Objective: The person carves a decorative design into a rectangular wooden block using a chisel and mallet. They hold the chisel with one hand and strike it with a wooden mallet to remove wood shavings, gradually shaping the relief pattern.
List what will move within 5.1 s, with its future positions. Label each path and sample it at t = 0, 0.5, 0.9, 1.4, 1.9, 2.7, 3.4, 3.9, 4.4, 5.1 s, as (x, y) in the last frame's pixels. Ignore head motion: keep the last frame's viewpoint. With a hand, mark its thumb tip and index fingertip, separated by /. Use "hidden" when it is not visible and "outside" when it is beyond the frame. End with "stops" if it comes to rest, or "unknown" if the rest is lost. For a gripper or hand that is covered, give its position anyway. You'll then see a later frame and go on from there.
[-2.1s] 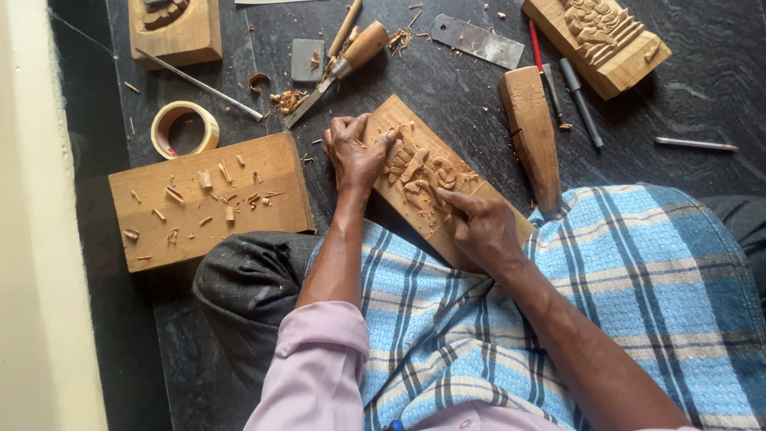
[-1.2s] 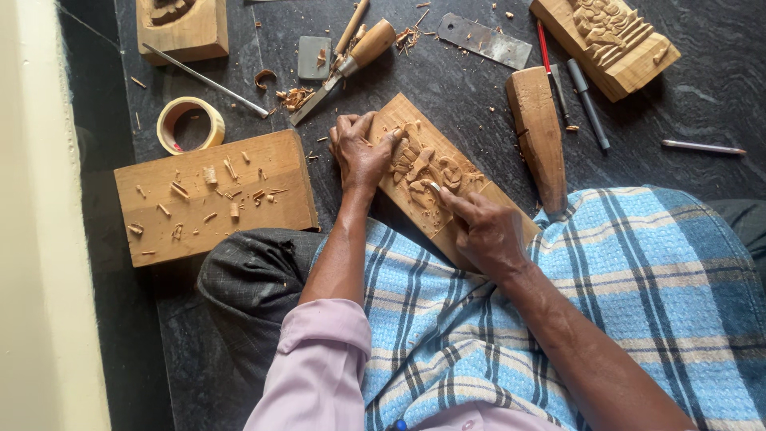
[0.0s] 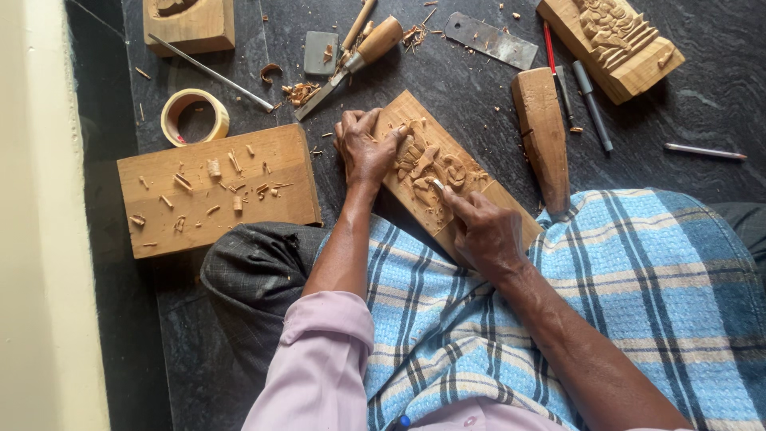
right hand: (446, 210)/(444, 194) (448, 207)/(441, 194) (447, 206)/(447, 196) (449, 205)/(441, 192) (449, 194)/(449, 195) (450, 203)/(442, 193) (465, 199)/(454, 188) (461, 189)/(449, 184) (462, 200)/(458, 195) (456, 201)/(455, 192)

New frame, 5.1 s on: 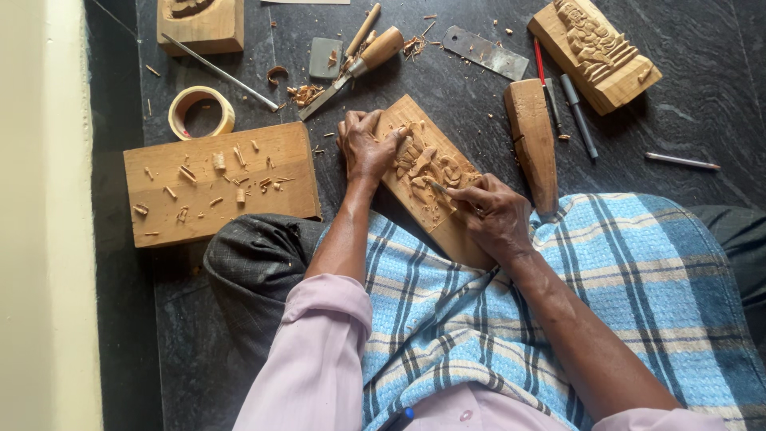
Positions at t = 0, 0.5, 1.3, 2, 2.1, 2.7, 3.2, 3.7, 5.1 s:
right hand: (451, 201)/(449, 193) (460, 201)/(455, 195) (454, 194)/(451, 189) (457, 202)/(452, 196) (455, 204)/(450, 195) (458, 204)/(446, 190) (451, 204)/(443, 190) (449, 199)/(440, 186) (456, 171)/(442, 167)

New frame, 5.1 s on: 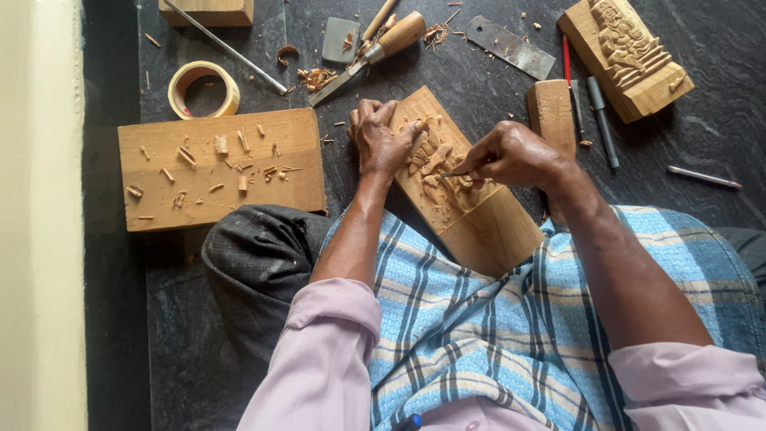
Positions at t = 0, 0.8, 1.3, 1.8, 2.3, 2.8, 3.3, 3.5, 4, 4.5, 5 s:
small metal carving chisel: (458, 175) (452, 185) (451, 182) (452, 189) (451, 188) (453, 185) (458, 188) (455, 191) (454, 184) stops
right hand: (472, 171)/(458, 166) (469, 200)/(459, 188) (466, 196)/(458, 184) (458, 197)/(457, 204) (461, 203)/(456, 194) (455, 194)/(459, 200) (473, 199)/(466, 193) (461, 203)/(459, 193) (464, 199)/(460, 190) stops

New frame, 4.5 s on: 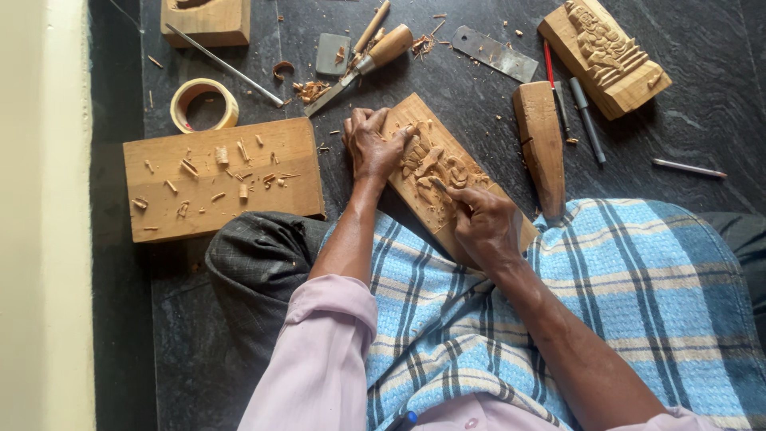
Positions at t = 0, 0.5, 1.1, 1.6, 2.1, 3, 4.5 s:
small metal carving chisel: (443, 187) (443, 186) (443, 188) (457, 177) (447, 189) (444, 186) (452, 185)
right hand: (453, 201)/(449, 192) (453, 197)/(448, 188) (455, 203)/(451, 195) (473, 200)/(461, 180) (461, 201)/(456, 193) (450, 193)/(450, 192) (464, 186)/(461, 185)

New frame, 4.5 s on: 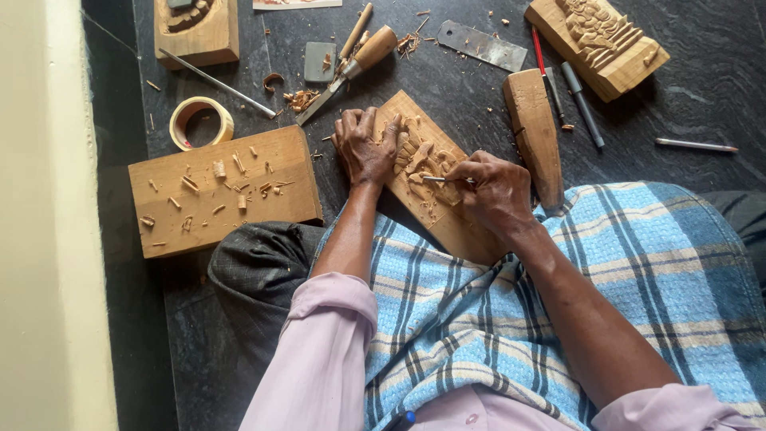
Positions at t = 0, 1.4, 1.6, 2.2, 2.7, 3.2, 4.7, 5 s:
small metal carving chisel: (440, 180) (455, 164) (447, 172) (445, 192) (436, 203) (432, 198) stops
right hand: (453, 179)/(449, 178) (459, 160)/(464, 161) (453, 172)/(455, 171) (455, 210)/(452, 199) (443, 212)/(438, 193) (440, 210)/(434, 196) (433, 210)/(432, 193) (430, 206)/(428, 192)

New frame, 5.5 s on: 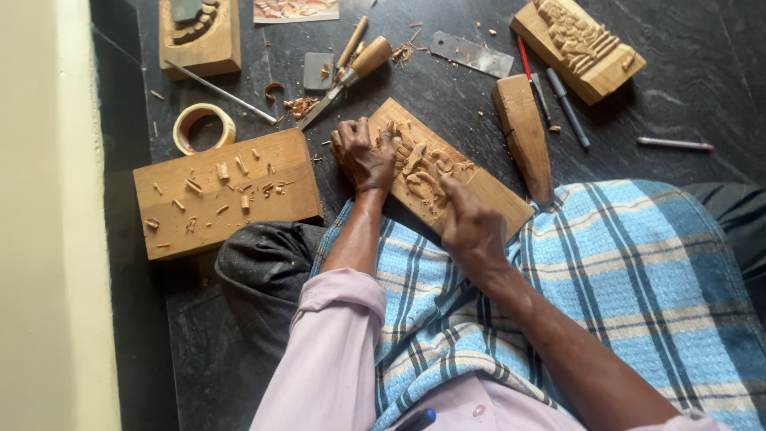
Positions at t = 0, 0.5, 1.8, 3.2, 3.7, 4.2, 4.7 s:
small metal carving chisel: (443, 182) (426, 193) (424, 203) (447, 198) (432, 201) (435, 198) (437, 206)
left hand: (391, 125)/(370, 124) (392, 124)/(374, 118) (386, 126)/(380, 100) (383, 123)/(381, 112) stops
right hand: (455, 198)/(447, 181) (442, 211)/(439, 222) (438, 228)/(433, 213) (462, 221)/(454, 209) (444, 226)/(437, 210) (445, 220)/(440, 208) (455, 232)/(444, 211)

